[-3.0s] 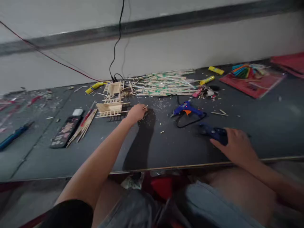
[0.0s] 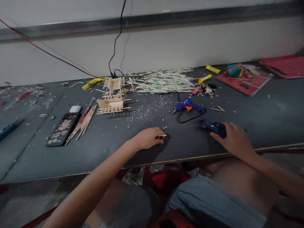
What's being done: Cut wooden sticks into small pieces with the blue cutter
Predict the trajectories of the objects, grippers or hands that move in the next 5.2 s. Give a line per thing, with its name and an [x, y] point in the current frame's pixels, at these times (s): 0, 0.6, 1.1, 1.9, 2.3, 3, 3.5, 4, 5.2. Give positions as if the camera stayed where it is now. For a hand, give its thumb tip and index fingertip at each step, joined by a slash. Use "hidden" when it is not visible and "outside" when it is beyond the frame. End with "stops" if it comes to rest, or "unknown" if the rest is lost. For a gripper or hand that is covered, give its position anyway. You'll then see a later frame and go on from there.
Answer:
blue cutter: [218, 129] [218, 129] [222, 129] [168, 136] [167, 135] [171, 133] [168, 132] [170, 135] [186, 128]
short wooden stick: [161, 136] [160, 124] [161, 130] [152, 134] [154, 132] [155, 130] [153, 131] hidden [155, 141]
left hand: [164, 142]/[164, 141] [164, 127]/[162, 127] [162, 132]/[164, 134] [155, 136]/[155, 145] [155, 134]/[155, 142] [156, 132]/[159, 139] [155, 133]/[159, 135] unknown
right hand: [212, 134]/[221, 125] [212, 133]/[221, 125] [215, 134]/[222, 125] [165, 144]/[168, 133] [164, 141]/[167, 133] [166, 137]/[169, 132] [164, 136]/[170, 135] [165, 136]/[177, 142] [184, 128]/[192, 138]

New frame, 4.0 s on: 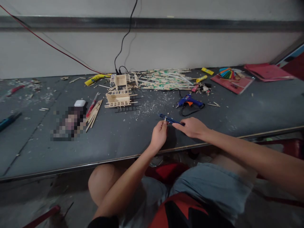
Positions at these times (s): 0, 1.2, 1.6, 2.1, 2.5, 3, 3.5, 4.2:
blue cutter: [177, 124] [189, 119] [191, 118] [191, 118] [197, 115] [188, 118] [180, 126] [178, 126]
short wooden stick: hidden [166, 128] [152, 125] [161, 124] [159, 117] [163, 120] [166, 122] [165, 123]
right hand: [174, 124]/[183, 131] [189, 118]/[195, 127] [190, 116]/[195, 125] [190, 116]/[194, 126] [193, 112]/[193, 119] [184, 123]/[183, 117] [179, 133]/[179, 122] [177, 132]/[176, 123]

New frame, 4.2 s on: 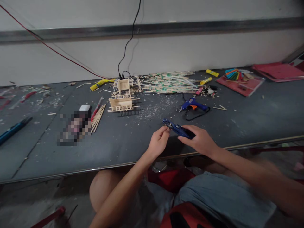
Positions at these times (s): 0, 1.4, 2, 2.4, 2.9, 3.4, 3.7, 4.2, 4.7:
blue cutter: [182, 132] [179, 126] [187, 127] [190, 126] [182, 129] [178, 128] [177, 128] [176, 127] [183, 127]
short wooden stick: [168, 129] [166, 124] [167, 125] [166, 123] [166, 126] [165, 126] [164, 125] [162, 124] [167, 124]
left hand: [169, 130]/[170, 135] [167, 125]/[169, 129] [168, 126]/[170, 130] [168, 125]/[170, 128] [169, 127]/[168, 134] [167, 127]/[168, 135] [166, 126]/[167, 133] [165, 125]/[168, 128] [171, 125]/[173, 128]
right hand: [181, 138]/[180, 128] [176, 128]/[186, 135] [184, 127]/[193, 136] [190, 125]/[195, 136] [180, 133]/[182, 132] [176, 133]/[180, 130] [175, 132]/[179, 132] [173, 129]/[181, 133] [181, 129]/[190, 135]

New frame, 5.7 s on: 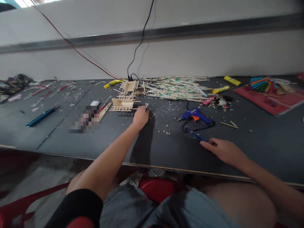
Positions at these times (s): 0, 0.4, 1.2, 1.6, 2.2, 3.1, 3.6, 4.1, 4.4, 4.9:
short wooden stick: [147, 106] [145, 103] [157, 121] [162, 127] [164, 127] [162, 125] [157, 124] [154, 127] [150, 134] [147, 137]
left hand: [147, 111]/[147, 110] [147, 104]/[145, 105] [157, 124]/[156, 125] [161, 132]/[160, 131] [161, 132]/[162, 131] [162, 129]/[162, 129] [160, 129]/[161, 127] [160, 132]/[161, 130] [158, 139]/[159, 137] [157, 140]/[158, 140]
right hand: [202, 143]/[212, 151] [201, 142]/[212, 151] [203, 138]/[211, 150] [204, 138]/[210, 149] [205, 136]/[210, 147] [205, 138]/[211, 148] [195, 152]/[203, 138] [177, 142]/[178, 137] [160, 139]/[159, 137] [160, 139]/[159, 143]

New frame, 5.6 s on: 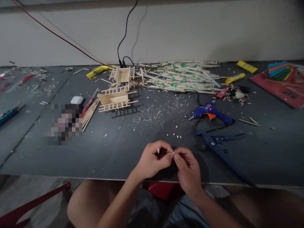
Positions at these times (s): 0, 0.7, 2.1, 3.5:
blue cutter: [217, 145] [217, 145] [217, 145] [224, 143]
short wooden stick: [158, 151] [161, 152] [154, 116] [175, 149]
left hand: [172, 154]/[172, 155] [171, 153]/[172, 157] [161, 120]/[158, 112] [180, 155]/[182, 156]
right hand: [174, 155]/[173, 156] [174, 156]/[173, 156] [174, 143]/[173, 145] [228, 154]/[221, 133]

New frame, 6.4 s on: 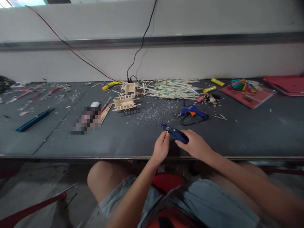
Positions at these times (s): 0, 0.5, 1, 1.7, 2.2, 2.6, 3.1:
blue cutter: [179, 135] [178, 133] [179, 133] [188, 134] [198, 135] [190, 135] [189, 135]
short wooden stick: [167, 132] [166, 130] [169, 130] [171, 129] [178, 128] [174, 132] [173, 133]
left hand: [170, 134]/[171, 138] [168, 131]/[171, 134] [171, 131]/[172, 137] [172, 131]/[174, 137] [179, 130]/[181, 133] [177, 133]/[178, 139] [177, 133]/[178, 138]
right hand: [178, 141]/[178, 134] [175, 136]/[182, 138] [177, 135]/[186, 144] [186, 136]/[194, 144] [197, 138]/[195, 137] [190, 141]/[190, 133] [188, 140]/[189, 134]

